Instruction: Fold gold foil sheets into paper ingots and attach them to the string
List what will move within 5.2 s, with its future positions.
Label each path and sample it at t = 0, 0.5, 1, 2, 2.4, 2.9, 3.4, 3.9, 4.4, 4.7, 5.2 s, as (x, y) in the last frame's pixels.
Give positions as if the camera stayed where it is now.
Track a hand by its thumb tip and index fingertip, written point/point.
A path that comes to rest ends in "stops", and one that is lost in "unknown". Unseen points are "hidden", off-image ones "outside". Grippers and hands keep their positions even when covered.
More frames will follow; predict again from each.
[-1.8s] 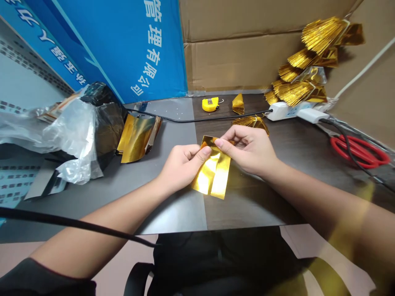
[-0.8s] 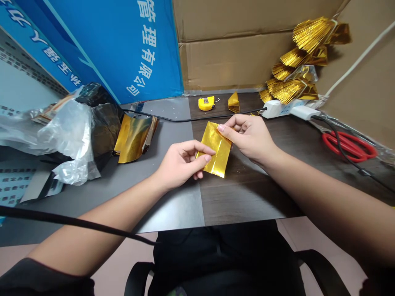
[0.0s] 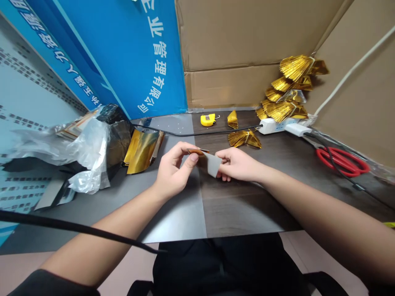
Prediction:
gold foil sheet with white backing: (209, 161) (203, 178) (204, 173) (202, 177) (200, 179) (202, 180) stops
left hand: (200, 155)/(201, 155) (207, 166)/(206, 161) (199, 169)/(198, 167) (195, 165)/(195, 166) (193, 165)/(193, 167) (194, 167)/(193, 168) (195, 172)/(195, 171) (191, 175)/(198, 173) (186, 177)/(198, 175) (185, 179)/(198, 175) (187, 181)/(197, 177)
right hand: (206, 167)/(216, 169) (204, 170)/(215, 172) (212, 171)/(218, 162) (206, 178)/(200, 179) (204, 178)/(196, 179) (208, 181)/(195, 177) (208, 181)/(203, 179) (208, 181)/(201, 176) stops

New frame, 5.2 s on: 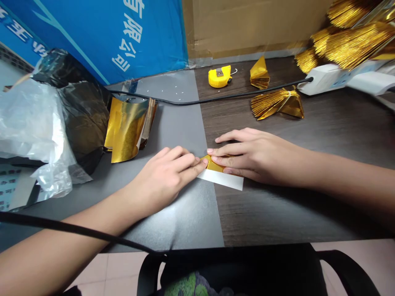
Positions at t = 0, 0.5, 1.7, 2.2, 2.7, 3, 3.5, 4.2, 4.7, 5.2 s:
gold foil sheet with white backing: (217, 170) (215, 170) (215, 171) (215, 171) (215, 171) (215, 171) (209, 175) (203, 174) (209, 176) (199, 194)
left hand: (192, 172)/(206, 165) (193, 167)/(200, 159) (192, 164)/(199, 159) (189, 165)/(196, 166) (187, 168)/(195, 166) (189, 170)/(194, 167) (192, 173)/(192, 172) (180, 165)/(189, 166) (190, 171)/(187, 172) (186, 167)/(199, 161)
right hand: (225, 170)/(209, 162) (225, 169)/(210, 162) (224, 170)/(210, 164) (223, 170)/(208, 163) (223, 169)/(207, 162) (223, 169)/(208, 162) (213, 176)/(197, 163) (216, 201)/(196, 166) (222, 195)/(199, 167) (221, 200)/(203, 187)

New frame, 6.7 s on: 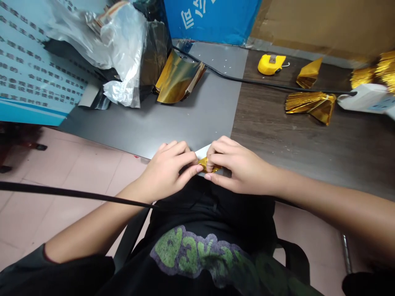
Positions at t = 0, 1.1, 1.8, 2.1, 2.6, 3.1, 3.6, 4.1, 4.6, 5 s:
left hand: (201, 165)/(193, 167) (194, 161)/(186, 167) (195, 160)/(186, 166) (194, 159)/(187, 166) (195, 159)/(187, 166) (196, 160)/(186, 159) (179, 161)/(182, 162) (190, 172)/(193, 164) (193, 174)/(192, 167) (193, 174)/(192, 167)
right hand: (206, 174)/(211, 173) (205, 161)/(214, 171) (205, 164)/(213, 173) (205, 163)/(214, 173) (205, 164)/(211, 170) (210, 178)/(201, 172) (211, 180)/(201, 169) (210, 180)/(200, 169) (218, 185)/(203, 174) (224, 191)/(206, 174)

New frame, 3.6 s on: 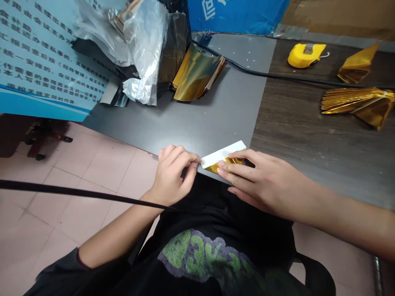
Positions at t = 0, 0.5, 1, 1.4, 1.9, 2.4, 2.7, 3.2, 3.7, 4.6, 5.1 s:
gold foil sheet with white backing: (221, 160) (221, 159) (221, 160) (222, 161) (223, 161) (231, 158) (232, 158) (229, 156) (229, 155) (229, 157) (238, 159)
left hand: (195, 162)/(198, 164) (205, 175)/(210, 167) (208, 177)/(208, 170) (208, 176)/(209, 169) (208, 176)/(212, 175) (222, 178)/(224, 178) (227, 178)/(223, 177) (226, 174)/(222, 174) (224, 173)/(223, 171) (213, 157)/(214, 157) (228, 178)/(231, 171)
right hand: (230, 185)/(218, 172) (228, 185)/(217, 172) (237, 192)/(220, 178) (245, 199)/(224, 178) (234, 188)/(226, 181) (243, 174)/(236, 176) (236, 176)/(238, 178) (230, 177)/(235, 177) (229, 177)/(236, 178) (229, 177)/(240, 178) (252, 170)/(246, 169)

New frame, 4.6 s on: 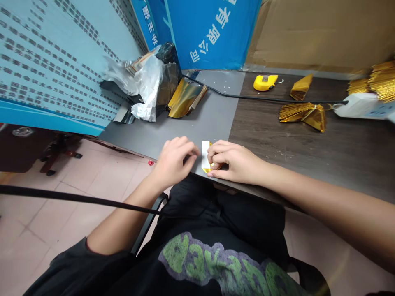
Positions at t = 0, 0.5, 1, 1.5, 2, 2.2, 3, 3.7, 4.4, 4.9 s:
gold foil sheet with white backing: (207, 156) (214, 157) (215, 154) (226, 152) (217, 157) (216, 164) (214, 152) stops
left hand: (195, 157)/(197, 158) (206, 172)/(210, 168) (216, 154)/(220, 154) (227, 154)/(236, 149) (219, 157)/(221, 153) (218, 167)/(215, 161) (216, 160)/(215, 152) (216, 161)/(219, 150) stops
right hand: (208, 172)/(217, 173) (224, 165)/(221, 166) (230, 143)/(226, 152) (238, 131)/(243, 135) (220, 181)/(221, 171) (218, 173)/(220, 179) (216, 162)/(216, 166) stops

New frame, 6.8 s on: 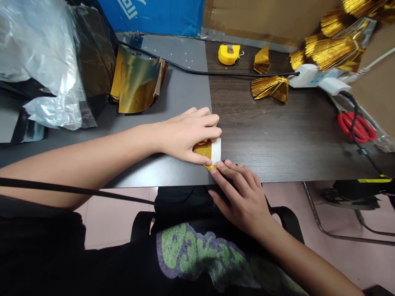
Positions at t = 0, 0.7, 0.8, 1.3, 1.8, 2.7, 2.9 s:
gold foil sheet with white backing: (209, 152) (213, 154) (213, 155) (216, 157) (215, 162) stops
left hand: (210, 164)/(209, 143) (211, 164)/(218, 151) (211, 164)/(220, 154) (213, 164)/(213, 154) (209, 161)/(206, 160) (198, 189)/(205, 173) (196, 187)/(202, 179)
right hand: (214, 189)/(210, 171) (211, 189)/(207, 173) (217, 182)/(212, 168) (229, 160)/(227, 142) (233, 162)/(225, 158) (236, 169)/(228, 168) (238, 172)/(226, 167)

